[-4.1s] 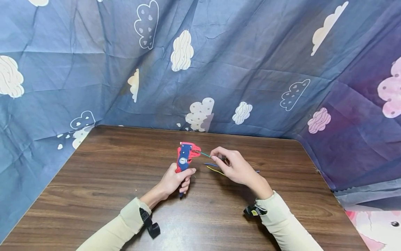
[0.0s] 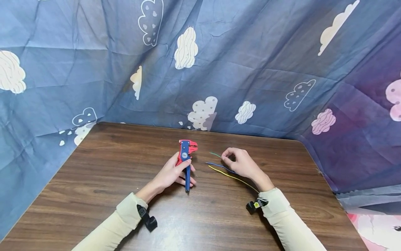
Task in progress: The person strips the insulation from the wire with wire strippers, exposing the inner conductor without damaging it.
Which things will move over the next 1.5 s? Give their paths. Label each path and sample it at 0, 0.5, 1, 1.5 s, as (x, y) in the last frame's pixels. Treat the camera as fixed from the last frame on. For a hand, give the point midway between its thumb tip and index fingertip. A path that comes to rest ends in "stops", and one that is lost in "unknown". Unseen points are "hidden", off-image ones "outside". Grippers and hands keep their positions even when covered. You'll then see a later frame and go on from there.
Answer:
left hand: (197, 158) (191, 162) (189, 164) (186, 164)

